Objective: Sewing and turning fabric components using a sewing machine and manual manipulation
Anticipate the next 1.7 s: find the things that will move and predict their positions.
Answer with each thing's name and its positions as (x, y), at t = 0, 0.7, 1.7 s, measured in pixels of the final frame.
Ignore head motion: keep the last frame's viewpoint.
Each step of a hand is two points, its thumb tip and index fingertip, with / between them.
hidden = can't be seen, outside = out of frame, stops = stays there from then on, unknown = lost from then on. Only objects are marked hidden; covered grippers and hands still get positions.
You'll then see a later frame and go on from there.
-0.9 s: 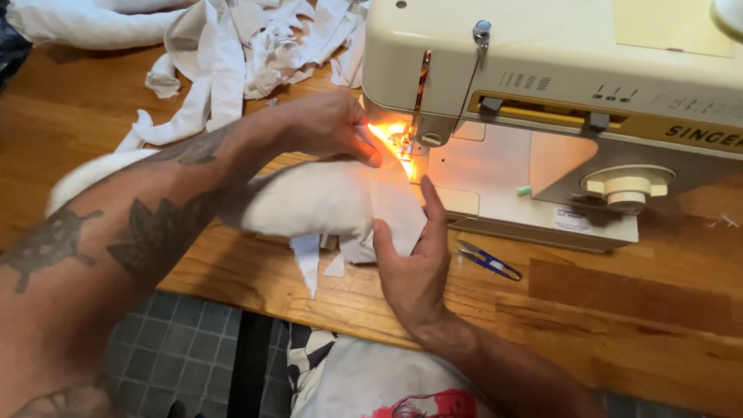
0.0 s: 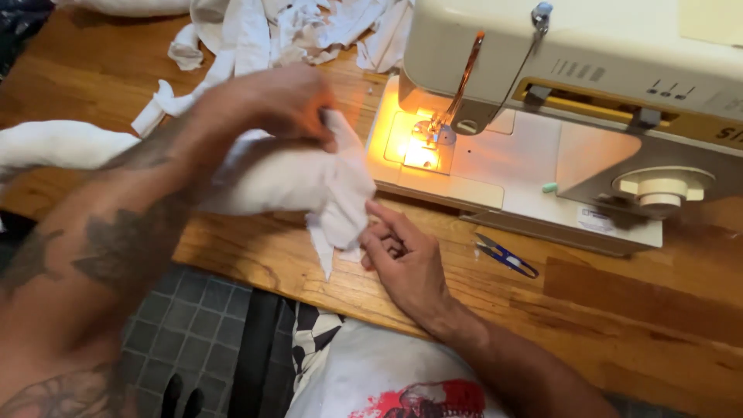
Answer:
white stuffed fabric tube: (261, 180) (213, 173) (128, 54)
blue thread snips: (506, 257) hidden (494, 247)
left hand: (328, 149)/(315, 139) (243, 116)/(240, 108) (168, 83)/(118, 57)
right hand: (365, 238)/(368, 206) (474, 248)/(474, 231) (500, 262)/(503, 243)

